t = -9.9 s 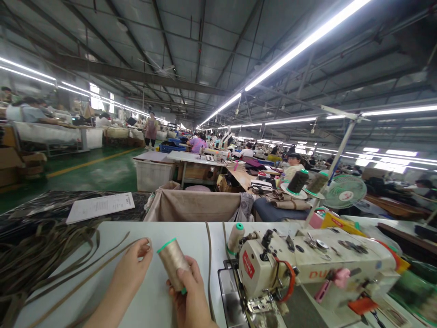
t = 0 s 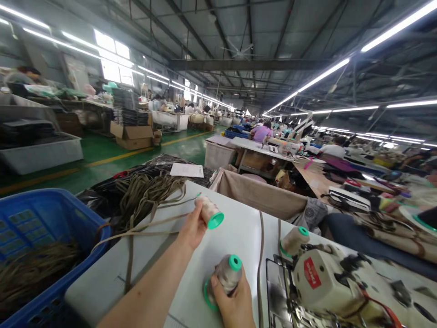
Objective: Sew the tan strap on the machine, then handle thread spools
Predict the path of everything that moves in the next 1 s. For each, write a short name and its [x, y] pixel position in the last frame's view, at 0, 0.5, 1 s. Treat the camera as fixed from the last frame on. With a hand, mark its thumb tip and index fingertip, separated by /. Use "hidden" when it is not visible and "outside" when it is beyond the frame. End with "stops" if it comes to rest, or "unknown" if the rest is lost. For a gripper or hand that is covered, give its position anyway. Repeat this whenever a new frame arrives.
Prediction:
beige thread spool with green core: [210, 212] [202, 219] [198, 216]

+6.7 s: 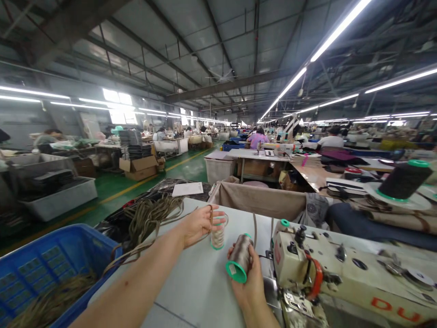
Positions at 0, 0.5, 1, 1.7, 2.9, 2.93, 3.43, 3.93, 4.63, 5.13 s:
dark brown thread spool with green core: [240, 258] [240, 246] [237, 240] [244, 245] [241, 243] [241, 243] [241, 242] [238, 248] stops
tan strap: [147, 244] [170, 238] [202, 238] [210, 245] [212, 243] [212, 244] [213, 239] [206, 230] [206, 225] [204, 228]
left hand: [214, 231]/[219, 209] [240, 219]/[243, 238] [240, 250]/[236, 232] [246, 246]/[241, 237] [242, 243]/[238, 233] [242, 243]/[238, 233] [233, 243]/[242, 235] [231, 225]/[235, 220] [226, 222]/[229, 217] [227, 223]/[232, 219]
right hand: [248, 244]/[241, 242] [245, 244]/[239, 232] [240, 248]/[234, 233] [246, 249]/[237, 242] [246, 246]/[236, 237] [247, 246]/[236, 237] [239, 252]/[235, 234] [238, 249]/[235, 238] unknown

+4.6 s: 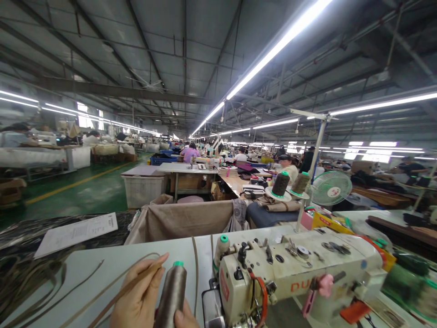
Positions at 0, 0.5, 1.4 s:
dark brown thread spool with green core: [176, 299] [176, 298] [171, 306]
tan strap: [119, 295] [114, 307] [105, 312]

